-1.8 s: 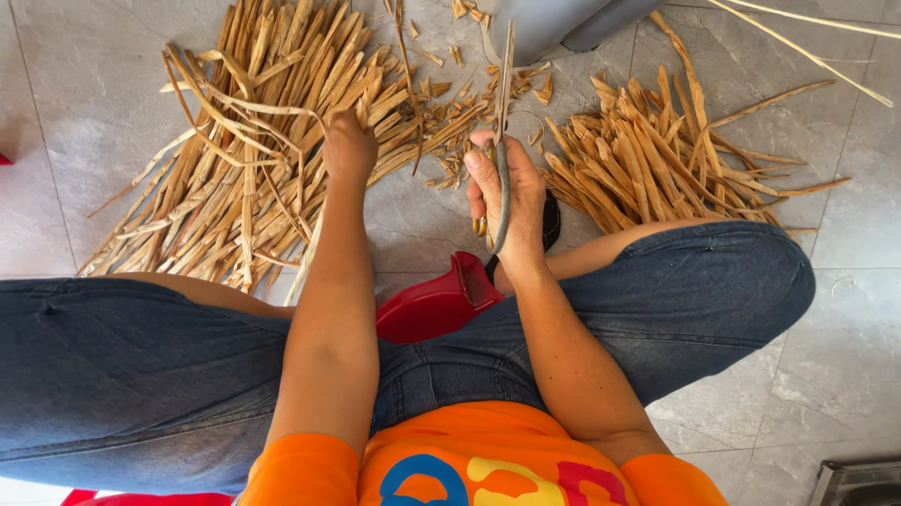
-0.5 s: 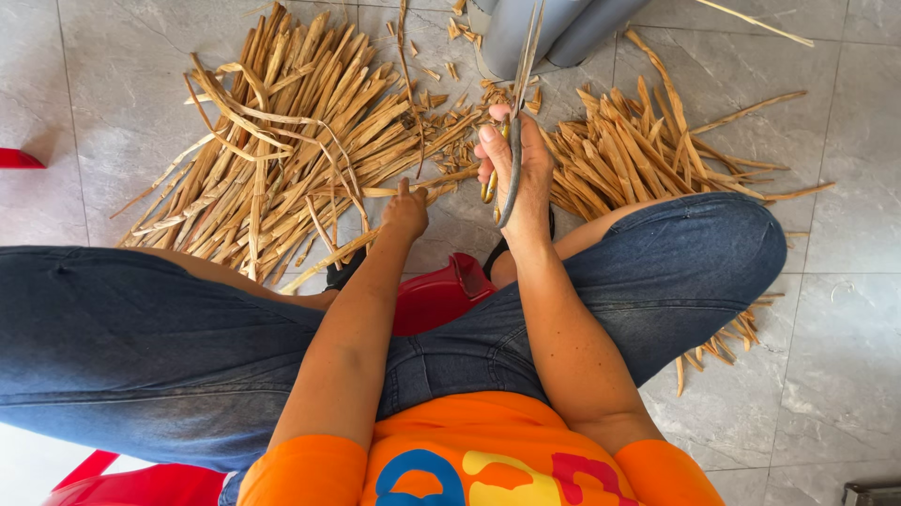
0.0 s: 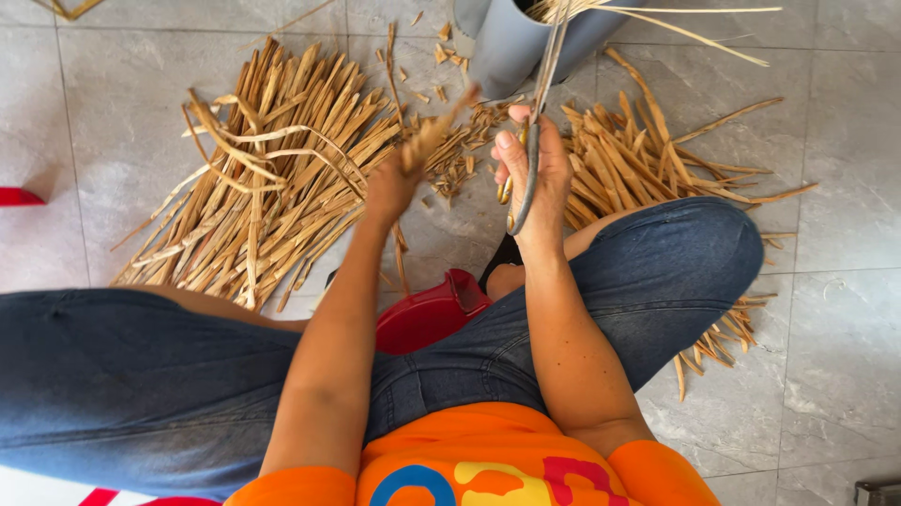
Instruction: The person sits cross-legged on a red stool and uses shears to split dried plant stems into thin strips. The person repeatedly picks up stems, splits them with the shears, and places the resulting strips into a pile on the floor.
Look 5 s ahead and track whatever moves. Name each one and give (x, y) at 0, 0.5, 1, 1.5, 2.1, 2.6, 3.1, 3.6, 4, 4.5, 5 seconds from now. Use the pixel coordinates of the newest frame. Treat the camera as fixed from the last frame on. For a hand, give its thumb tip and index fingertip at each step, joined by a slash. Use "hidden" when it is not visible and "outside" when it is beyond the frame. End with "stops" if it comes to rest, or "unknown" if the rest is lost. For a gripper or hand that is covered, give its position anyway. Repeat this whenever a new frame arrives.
metal shears: (534, 124) (554, 138) (478, 173) (464, 184) (472, 183) (458, 195) (458, 196) (455, 193) (491, 167) (468, 194) (465, 201)
bunch of dried plant stems: (420, 152) (380, 148) (362, 167) (339, 179) (327, 178) (383, 202) (396, 205) (397, 205) (404, 199) (406, 213) (406, 218)
left hand: (427, 165)/(416, 156) (373, 180)/(370, 162) (398, 189)/(361, 174) (367, 195)/(352, 182) (352, 188)/(338, 174) (400, 188)/(404, 174) (419, 196)/(419, 184) (414, 194)/(415, 182) (421, 195)/(427, 184) (437, 214)/(423, 205) (436, 223)/(429, 202)
right hand: (504, 135)/(511, 113) (515, 164)/(537, 119) (452, 213)/(470, 160) (443, 233)/(457, 173) (450, 223)/(461, 186) (420, 251)/(447, 170) (420, 236)/(446, 180) (424, 225)/(444, 182) (456, 196)/(472, 159) (450, 237)/(465, 187) (448, 234)/(459, 194)

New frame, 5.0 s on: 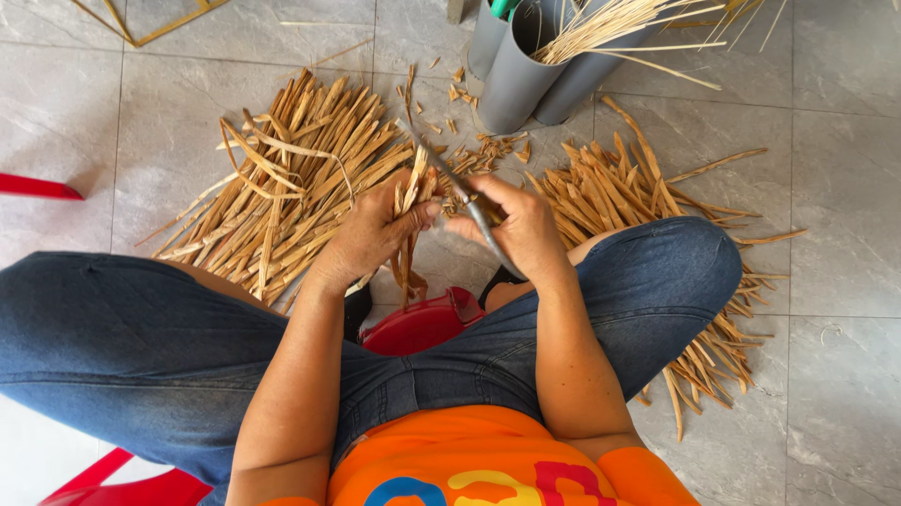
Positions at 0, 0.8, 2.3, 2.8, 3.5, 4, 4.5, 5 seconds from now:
metal shears: (466, 197) (490, 181) (541, 229) (639, 231) (723, 233) (651, 185) (484, 71) (503, 102)
bunch of dried plant stems: (412, 204) (424, 210) (536, 174) (637, 180) (723, 185) hidden hidden hidden
left hand: (438, 207)/(434, 193) (445, 209)/(429, 194) (470, 269)/(454, 229) (386, 255)/(379, 224) (394, 233)/(383, 214) (389, 238)/(383, 215) (358, 182)/(352, 165) (364, 171)/(363, 170)
right hand: (449, 225)/(461, 191) (446, 205)/(462, 171) (510, 205)/(529, 154) unknown

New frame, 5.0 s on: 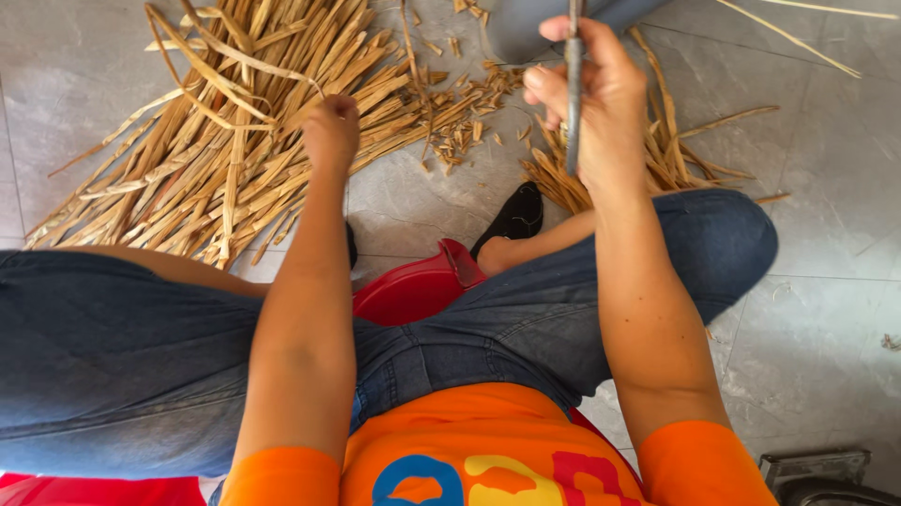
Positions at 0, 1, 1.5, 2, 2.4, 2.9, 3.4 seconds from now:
metal shears: (574, 56) (531, 49) (576, 49) (577, 43) (572, 50) (590, 50) (585, 61)
single dried plant stem: hidden (425, 51) outside outside outside (568, 17) (568, 17)
left hand: (352, 103)/(350, 102) (419, 49)/(410, 48) outside outside (547, 2)/outside (564, 14)/(576, 7) (564, 16)/(571, 28)
right hand: (526, 76)/(545, 31) (505, 98)/(527, 55) (532, 100)/(577, 30) (532, 104)/(575, 28) (528, 104)/(579, 27) (536, 98)/(598, 24) (535, 99)/(582, 31)

